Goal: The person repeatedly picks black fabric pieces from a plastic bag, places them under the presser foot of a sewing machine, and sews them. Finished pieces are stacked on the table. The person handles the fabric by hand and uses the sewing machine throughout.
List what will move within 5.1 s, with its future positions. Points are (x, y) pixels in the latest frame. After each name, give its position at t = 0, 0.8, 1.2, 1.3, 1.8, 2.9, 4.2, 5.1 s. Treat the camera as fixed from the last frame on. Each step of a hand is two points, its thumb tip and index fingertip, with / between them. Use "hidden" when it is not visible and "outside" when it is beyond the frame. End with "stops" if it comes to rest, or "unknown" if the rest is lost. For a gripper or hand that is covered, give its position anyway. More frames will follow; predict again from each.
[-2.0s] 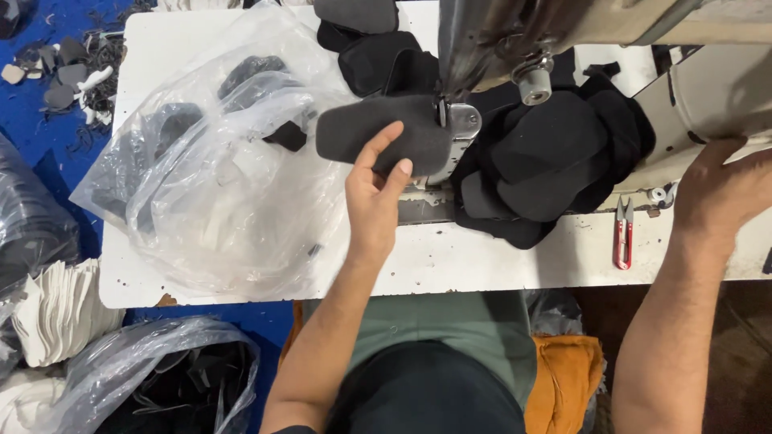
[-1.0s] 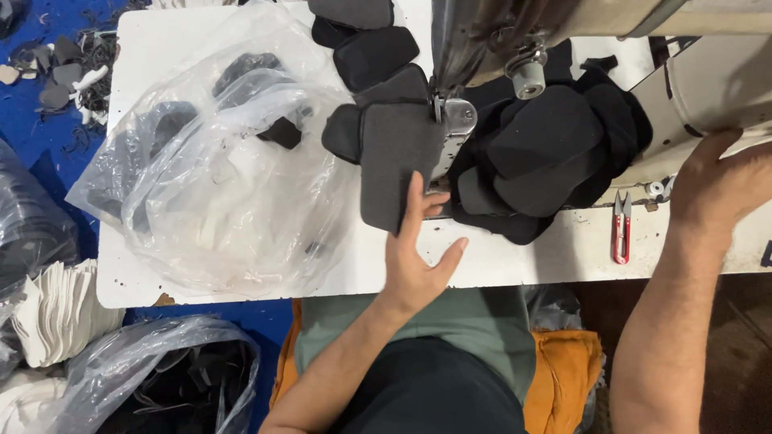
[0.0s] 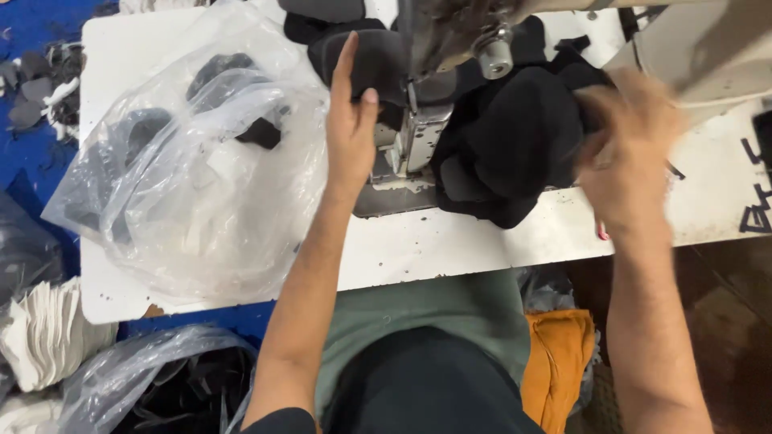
grey fabric piece: (379, 66) (367, 78) stops
grey fabric piece: hidden (229, 177) (390, 223) (395, 231) (391, 218) (399, 220) (378, 95) (346, 131)
black fabric piece: (526, 118) (457, 208) (396, 194) (398, 198) (416, 207) (397, 217) (373, 97) (344, 128)
left hand: (373, 94)/(343, 50) (227, 193)/(220, 183) (405, 251)/(398, 231) (393, 247)/(388, 229) (378, 248)/(376, 221) (397, 250)/(400, 225) (369, 133)/(376, 96) (383, 161)/(363, 121)
right hand: (625, 128)/(624, 83) (499, 221)/(506, 206) (431, 230)/(427, 211) (432, 235)/(427, 215) (434, 236)/(428, 218) (430, 236)/(421, 222) (695, 99)/(752, 72) (708, 108)/(715, 79)

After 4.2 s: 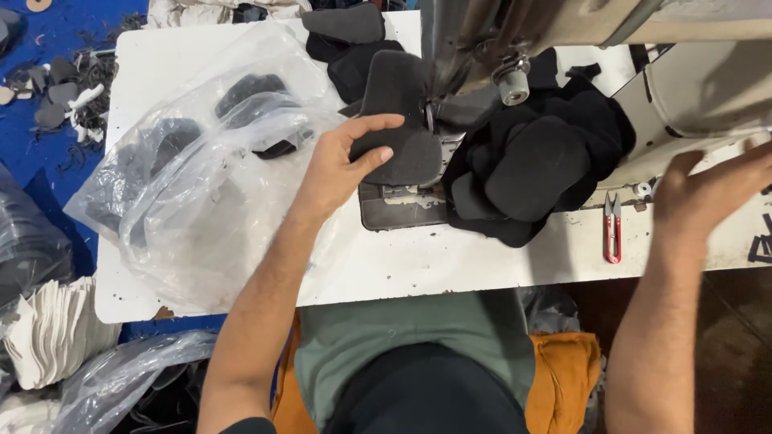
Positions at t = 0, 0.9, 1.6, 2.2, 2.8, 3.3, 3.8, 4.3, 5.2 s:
grey fabric piece: (398, 118) (370, 147) (365, 120) (402, 173) (400, 132) (381, 103) stops
black fabric piece: (401, 121) (370, 150) (366, 122) (401, 177) (396, 135) hidden hidden hidden hidden
grey fabric piece: hidden hidden hidden hidden hidden hidden (268, 158) (254, 175) (415, 241)
black fabric piece: hidden hidden hidden hidden hidden (523, 168) (572, 142) (427, 241) (403, 209)
left hand: (390, 153)/(399, 119) (402, 180)/(385, 142) (417, 151)/(391, 111) (489, 246)/(428, 176) (446, 200)/(402, 148) (346, 193)/(342, 173) (266, 182)/(270, 168) (269, 196)/(256, 185) (401, 245)/(378, 197)
right hand: (705, 137)/(760, 115) (717, 146)/(723, 120) (717, 139)/(722, 118) (711, 137)/(709, 112) (700, 144)/outside (556, 195)/(528, 161) (597, 187)/(595, 172) (453, 245)/(449, 237) (440, 260)/(429, 244)

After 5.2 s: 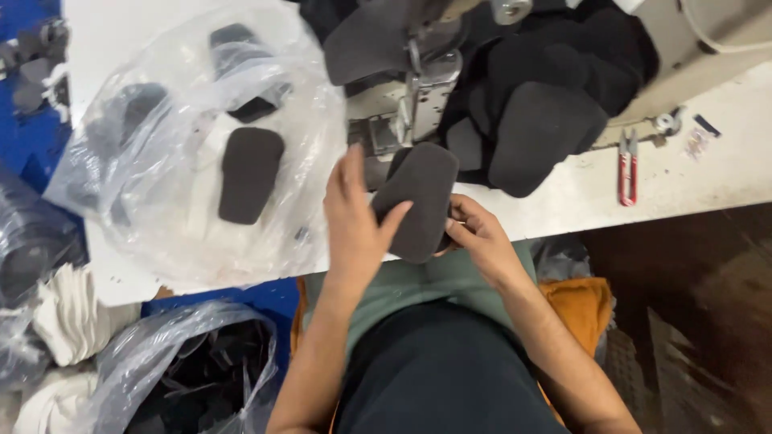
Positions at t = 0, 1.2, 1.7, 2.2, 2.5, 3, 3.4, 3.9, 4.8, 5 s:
grey fabric piece: (416, 201) (419, 190) (415, 190) (385, 80) (379, 64) (382, 57) (372, 36) (353, 100) (366, 109) (391, 121)
black fabric piece: (403, 166) (422, 192) (418, 191) (386, 81) (381, 65) (383, 59) (374, 37) (354, 102) (368, 110) (392, 122)
left hand: (401, 206)/(371, 155) (412, 217)/(410, 196) (415, 222)/(419, 192) (390, 121)/(383, 68) (380, 104)/(383, 62) (382, 101)/(384, 60) (377, 76)/(377, 30) (389, 129)/(369, 88) (435, 158)/(383, 101) (473, 193)/(407, 123)
right hand: (446, 219)/(433, 202) (447, 209)/(441, 199) (452, 201)/(440, 189) (432, 85)/(460, 18) (536, 58)/(549, 4) (757, 54)/outside outside (769, 56)/outside outside (770, 68)/outside

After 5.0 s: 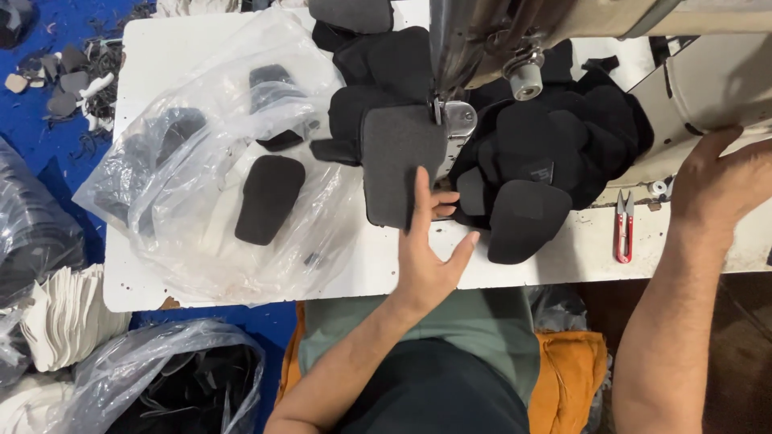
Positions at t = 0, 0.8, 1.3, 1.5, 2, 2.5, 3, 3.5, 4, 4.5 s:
grey fabric piece: (403, 165) (394, 118) stops
black fabric piece: (404, 166) (394, 120) hidden hidden hidden hidden hidden hidden hidden hidden
grey fabric piece: (269, 199) (269, 199) (269, 199) (269, 199) (269, 199) (273, 188) (242, 219) (303, 200) (398, 195) (412, 203)
black fabric piece with logo: (527, 219) (527, 219) (527, 219) (527, 219) (460, 264) (502, 210) (509, 231) (494, 246) (431, 241) (443, 245)
left hand: (472, 234)/(417, 168) (441, 173)/(398, 121) (428, 246)/(403, 207) (423, 248)/(403, 212) (412, 264)/(405, 238) (300, 196)/(281, 172) (256, 228)/(262, 213) (324, 251)/(330, 232) (403, 261)/(392, 248) (410, 260)/(395, 248)
right hand: (733, 146)/(744, 117) (732, 147)/outside (580, 168)/(577, 152) (542, 207)/(550, 174) (502, 250)/(501, 231) (492, 264)/(477, 241) (486, 257)/(523, 230) (481, 273)/(490, 258) (659, 225)/(650, 225) outside

